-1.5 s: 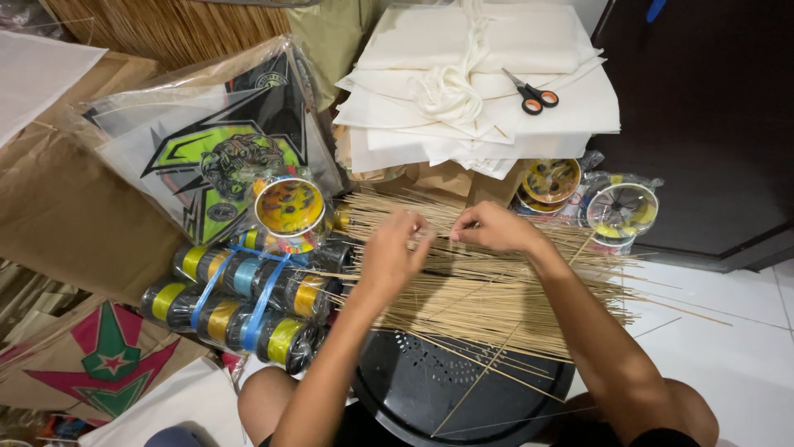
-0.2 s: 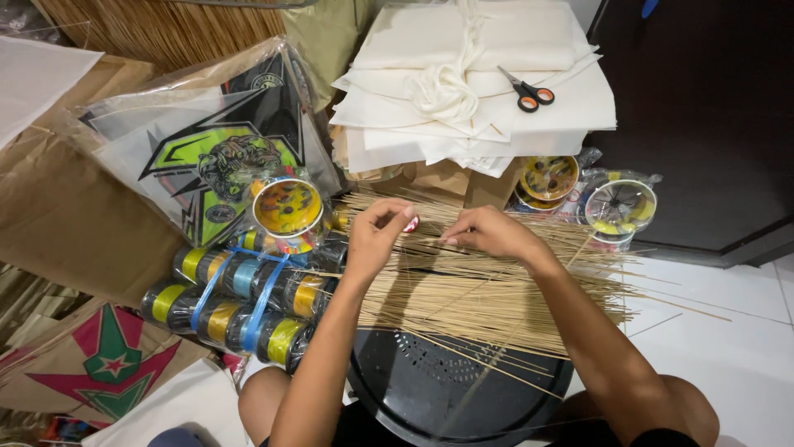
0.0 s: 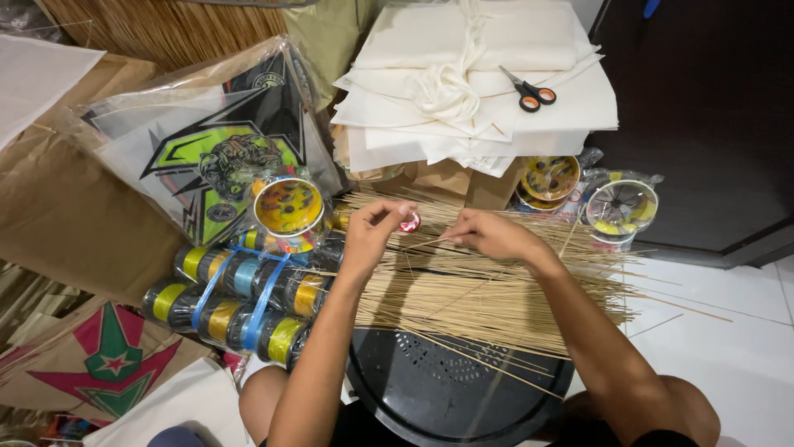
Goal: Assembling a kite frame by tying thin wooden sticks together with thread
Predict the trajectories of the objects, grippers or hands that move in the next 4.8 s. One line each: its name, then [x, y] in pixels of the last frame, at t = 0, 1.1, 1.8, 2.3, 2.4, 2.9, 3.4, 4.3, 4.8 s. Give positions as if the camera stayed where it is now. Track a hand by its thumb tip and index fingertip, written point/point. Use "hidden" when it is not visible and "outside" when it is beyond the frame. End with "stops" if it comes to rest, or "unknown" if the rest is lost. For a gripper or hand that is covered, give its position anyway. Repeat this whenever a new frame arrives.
kite frame of crossed thin sticks tied with thread: [531, 310] [515, 273] [515, 275] [514, 273] [513, 273] stops
left hand: [410, 207]/[413, 210] [392, 231]/[397, 237] [390, 230]/[393, 239] [389, 231]/[393, 236] stops
right hand: [455, 243]/[442, 239] [424, 237]/[421, 239] [425, 240]/[422, 242] [424, 236]/[418, 241] [422, 237]/[417, 242] [415, 234]/[410, 240] stops

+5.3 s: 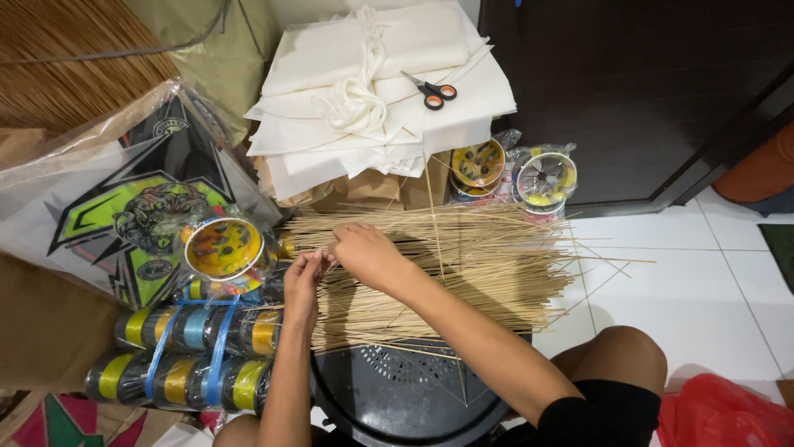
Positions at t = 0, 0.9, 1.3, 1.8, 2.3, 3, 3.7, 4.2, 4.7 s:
kite frame of crossed thin sticks tied with thread: [440, 263] [462, 254] [467, 251] [468, 252] [473, 248] [473, 248] stops
left hand: [319, 251]/[325, 255] [364, 264]/[362, 237] [349, 254]/[350, 247] [342, 251]/[334, 235] [360, 260]/[366, 257] [348, 261]/[347, 257] [321, 256]/[348, 269] [327, 263]/[328, 264] [328, 246]/[325, 249]
right hand: [337, 256]/[341, 258] [371, 253]/[353, 237] [374, 253]/[359, 241] [377, 251]/[364, 241] [375, 252]/[365, 242] [376, 248]/[372, 246] [380, 245]/[378, 248] stops

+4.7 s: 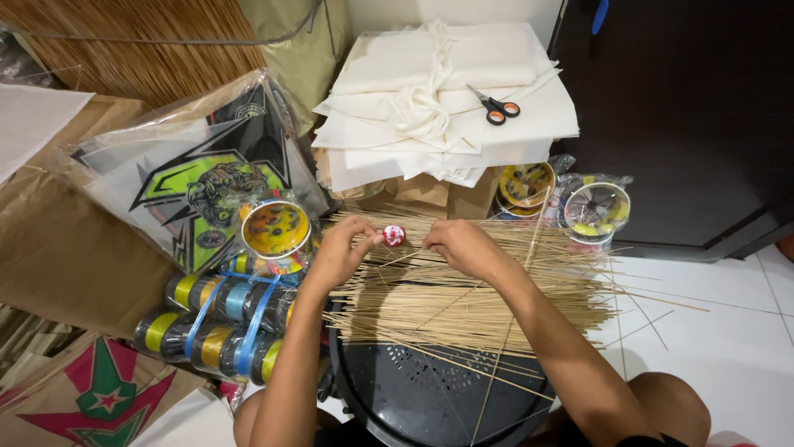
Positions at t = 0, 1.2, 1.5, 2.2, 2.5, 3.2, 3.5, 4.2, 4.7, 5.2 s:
kite frame of crossed thin sticks tied with thread: [526, 266] [526, 267] [528, 266] [517, 290] [535, 283] [543, 284] [545, 285] [543, 284] [546, 285] [548, 269]
left hand: [379, 239]/[375, 243] [379, 250]/[382, 252] [396, 268]/[399, 267] [389, 262]/[391, 262] [387, 268]/[387, 267] [378, 267]/[375, 269] [372, 264]/[368, 272] [371, 241]/[371, 253] [409, 266]/[409, 259] [409, 263]/[412, 264]
right hand: [431, 249]/[430, 252] [433, 250]/[429, 253] [434, 251]/[430, 253] [480, 239]/[476, 233] [497, 231]/[490, 228] [506, 231]/[499, 227] [506, 228]/[501, 224] [505, 227]/[498, 223] [507, 224]/[501, 219] [462, 246]/[463, 229]

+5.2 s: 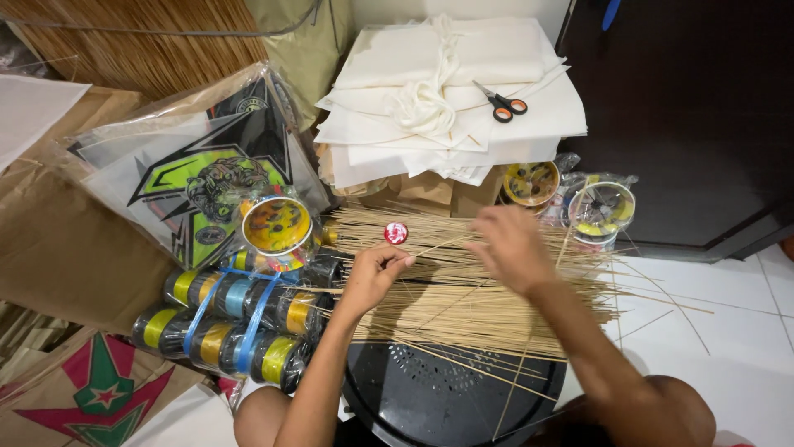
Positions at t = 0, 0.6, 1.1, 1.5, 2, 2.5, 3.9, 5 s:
kite frame of crossed thin sticks tied with thread: [555, 271] [546, 268] [557, 270] [560, 270] [554, 270] [547, 270] [529, 281] [546, 281]
left hand: [413, 262]/[415, 263] [406, 261]/[406, 259] [395, 262]/[394, 262] [393, 254]/[395, 258] [391, 240]/[398, 248] [393, 244]/[400, 250] [386, 237]/[394, 246] [386, 228]/[394, 235]
right hand: [467, 245]/[468, 229] [454, 239]/[453, 236] [470, 236]/[468, 235] [473, 238]/[469, 237] [466, 243]/[465, 243] [462, 241]/[464, 239] [411, 255]/[411, 254] [422, 249]/[415, 250]

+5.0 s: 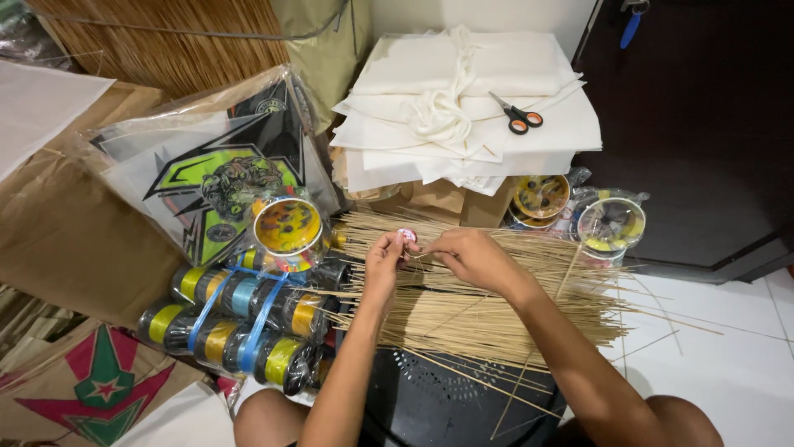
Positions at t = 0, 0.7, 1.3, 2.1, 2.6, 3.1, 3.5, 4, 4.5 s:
kite frame of crossed thin sticks tied with thread: [558, 293] [557, 283] [563, 289] [570, 289] [569, 284] [583, 286] stops
left hand: [399, 233]/[406, 240] [401, 233]/[405, 240] [403, 235]/[407, 243] [409, 251]/[412, 256] [434, 256]/[440, 234] [430, 247]/[432, 247] [426, 243]/[429, 244] [421, 243]/[432, 227] [437, 245]/[449, 214]
right hand: [436, 256]/[428, 256] [440, 246]/[428, 244] [442, 247]/[429, 240] [447, 245]/[436, 243] [447, 244]/[434, 242] [452, 242]/[438, 238] [449, 242]/[434, 236] [448, 242]/[433, 236] [448, 248]/[440, 233]

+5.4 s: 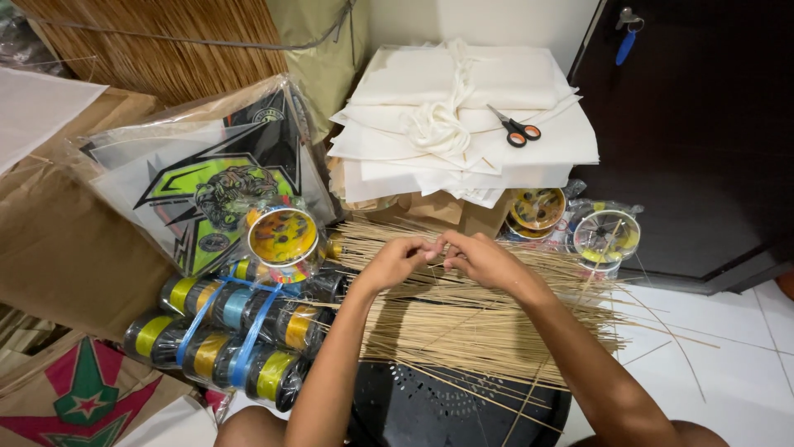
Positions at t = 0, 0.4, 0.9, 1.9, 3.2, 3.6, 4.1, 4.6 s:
kite frame of crossed thin sticks tied with thread: [576, 304] [581, 304] [580, 303] [585, 311] [588, 310] [585, 309] [587, 309] [593, 310]
left hand: [435, 260]/[442, 257] [424, 266]/[428, 265] [401, 268]/[399, 269] [359, 277]/[361, 278] [438, 263]/[441, 261] [427, 263]/[431, 262] [412, 252]/[415, 257] [414, 268]/[411, 266]

